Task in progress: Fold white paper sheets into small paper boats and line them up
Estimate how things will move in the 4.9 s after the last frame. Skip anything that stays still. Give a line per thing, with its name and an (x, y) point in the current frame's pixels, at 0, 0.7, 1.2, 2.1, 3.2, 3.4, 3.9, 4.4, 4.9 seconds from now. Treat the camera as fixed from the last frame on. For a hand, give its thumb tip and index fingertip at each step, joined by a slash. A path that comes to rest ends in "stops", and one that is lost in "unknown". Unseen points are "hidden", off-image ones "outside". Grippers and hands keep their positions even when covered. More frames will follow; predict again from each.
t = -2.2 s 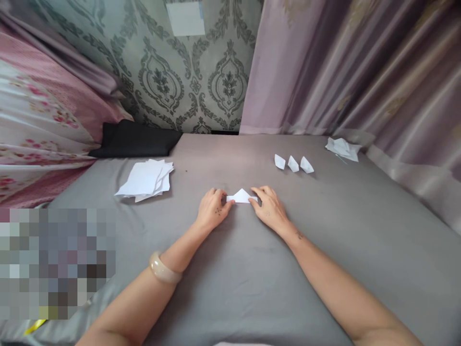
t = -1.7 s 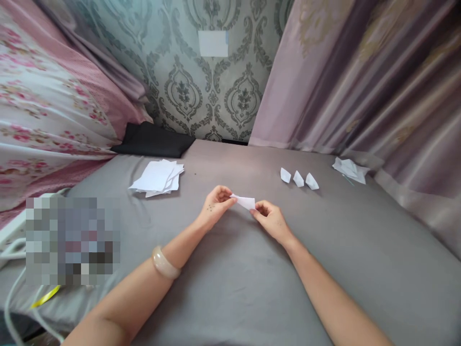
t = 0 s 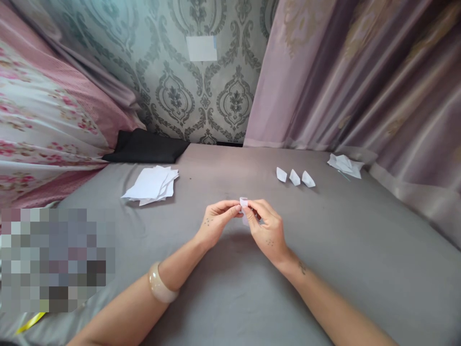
white paper sheet folded for a boat: (244, 210) (243, 214) (244, 215) (244, 216) (241, 225) (240, 226) (238, 229) (233, 233) (240, 228)
left hand: (241, 208)/(243, 204) (239, 207)/(242, 204) (241, 208)/(244, 204) (242, 208)/(245, 205) (238, 205)/(239, 208) (238, 206)/(238, 209) (236, 207)/(237, 211) (237, 208)/(234, 213) (239, 207)/(239, 211)
right hand: (247, 209)/(241, 203) (246, 209)/(239, 201) (244, 205)/(242, 204) (244, 204)/(243, 210) (240, 207)/(240, 207) (240, 208)/(239, 207) (242, 212)/(233, 209) (244, 225)/(231, 216) (238, 209)/(234, 214)

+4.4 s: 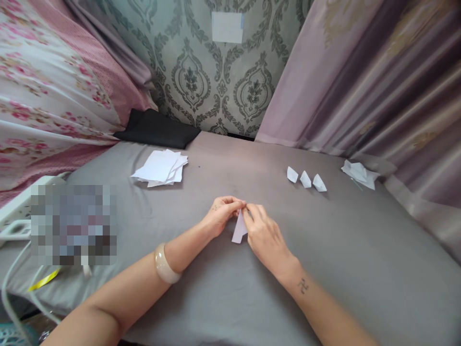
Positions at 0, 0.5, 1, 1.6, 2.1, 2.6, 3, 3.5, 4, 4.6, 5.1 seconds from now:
white paper sheet folded for a boat: (240, 227) (249, 223) (258, 221) (263, 229) (253, 200) (254, 206) (259, 206) (255, 208) (248, 212) (248, 210) (251, 207)
left hand: (247, 203)/(243, 207) (250, 202)/(248, 206) (246, 206)/(255, 199) (252, 219)/(264, 219) (253, 207)/(253, 209) (256, 208)/(255, 215) (257, 214)/(255, 210) (255, 214)/(252, 210) (247, 199)/(246, 200) (247, 199)/(249, 200) (248, 199)/(251, 199)
right hand: (253, 220)/(239, 209) (249, 204)/(243, 208) (254, 204)/(253, 209) (255, 212)/(257, 215) (257, 199)/(255, 194) (255, 201)/(256, 196) (259, 198)/(261, 197) (256, 200)/(259, 197) (252, 207)/(250, 203) (253, 207)/(248, 195) (258, 202)/(254, 197)

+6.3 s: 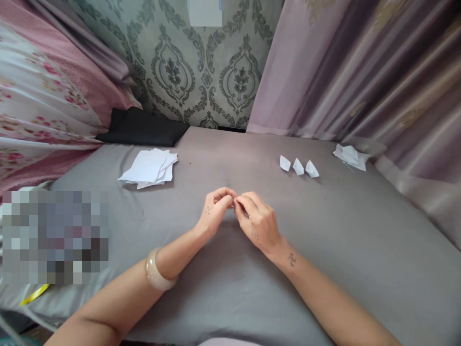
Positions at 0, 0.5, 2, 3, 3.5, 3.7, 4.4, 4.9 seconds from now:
white paper sheet folded for a boat: (234, 204) (237, 196) (246, 201) (242, 201) (236, 205) (239, 209) (239, 211) (238, 213)
left hand: (233, 202)/(238, 200) (236, 190)/(237, 194) (245, 197)/(246, 195) (242, 194)/(245, 192) (238, 190)/(238, 191) (240, 191)/(239, 193) (239, 193)/(238, 197) (236, 195)/(236, 199)
right hand: (241, 203)/(235, 203) (243, 201)/(237, 201) (250, 191)/(245, 193) (246, 193)/(243, 198) (241, 197)/(243, 198) (239, 198)/(238, 196) (241, 196)/(241, 196) (242, 199)/(237, 197)

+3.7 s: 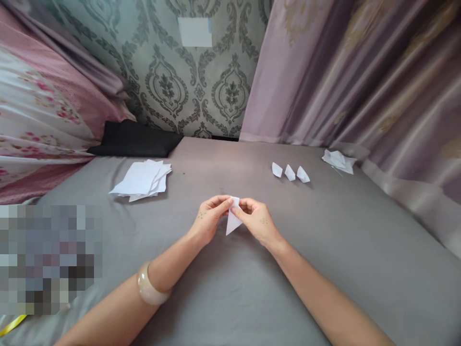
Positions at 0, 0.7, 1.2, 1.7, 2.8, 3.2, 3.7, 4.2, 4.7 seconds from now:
white paper sheet folded for a boat: (233, 217) (233, 219) (232, 222) (231, 223) (249, 213) (251, 213) (246, 210) (257, 203) (259, 205)
left hand: (233, 200)/(232, 201) (232, 202)/(232, 205) (230, 204)/(229, 207) (232, 202)/(232, 207) (252, 197)/(248, 197) (257, 198)/(252, 199) (252, 193)/(249, 195) (257, 198)/(255, 198) (260, 200)/(259, 203)
right hand: (232, 206)/(231, 204) (234, 205)/(235, 205) (235, 207)/(230, 206) (237, 210)/(228, 205) (252, 195)/(247, 201) (250, 198)/(250, 201) (246, 197)/(246, 197) (261, 192)/(257, 192) (265, 194)/(261, 196)

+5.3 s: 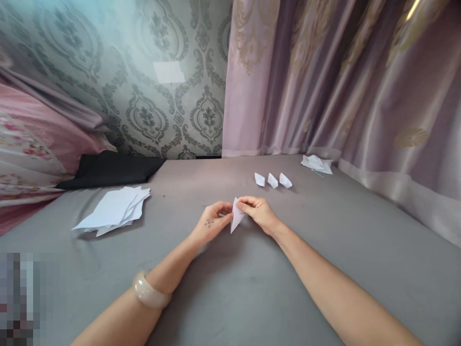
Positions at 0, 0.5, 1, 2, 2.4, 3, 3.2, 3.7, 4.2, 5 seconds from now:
white paper sheet folded for a boat: (236, 215) (224, 207) (226, 206) (223, 208) (228, 214) (233, 222) (234, 224) (228, 213) (232, 210) (237, 209)
left hand: (237, 215)/(237, 211) (223, 211)/(224, 208) (225, 210)/(225, 202) (227, 207)/(230, 197) (235, 209)/(230, 193) (235, 209)/(240, 215) (240, 217)/(242, 222) (233, 205)/(235, 208) (232, 203)/(234, 208) (233, 207)/(232, 211)
right hand: (237, 204)/(235, 205) (225, 214)/(229, 210) (233, 211)/(233, 217) (237, 209)/(234, 205) (233, 202)/(231, 207) (235, 208)/(236, 213) (233, 209)/(234, 214) (232, 208)/(227, 209) (234, 208)/(234, 209) (232, 214)/(234, 213)

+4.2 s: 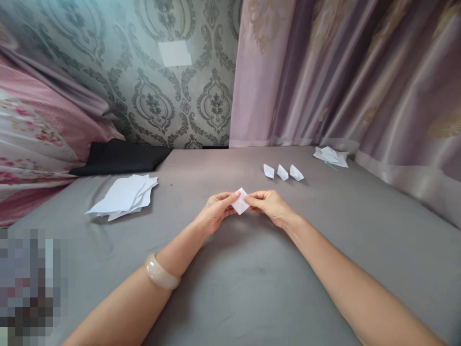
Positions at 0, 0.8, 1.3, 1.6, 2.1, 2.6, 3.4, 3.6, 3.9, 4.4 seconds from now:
white paper sheet folded for a boat: (241, 201) (246, 200) (246, 204) (243, 206) (240, 211) stops
left hand: (241, 194)/(243, 199) (242, 198)/(240, 202) (244, 198)/(237, 207) (243, 197)/(237, 206) (236, 205)/(233, 213) (234, 208)/(235, 204) (234, 218)/(233, 220) (232, 215)/(232, 218) (229, 213)/(230, 217) (230, 211)/(230, 215)
right hand: (243, 199)/(243, 200) (241, 205)/(243, 204) (240, 210)/(244, 211) (239, 214)/(241, 212) (242, 212)/(244, 218) (244, 213)/(234, 212) (253, 222)/(241, 219) (249, 218)/(242, 218) (249, 211)/(246, 217) (248, 209)/(248, 216)

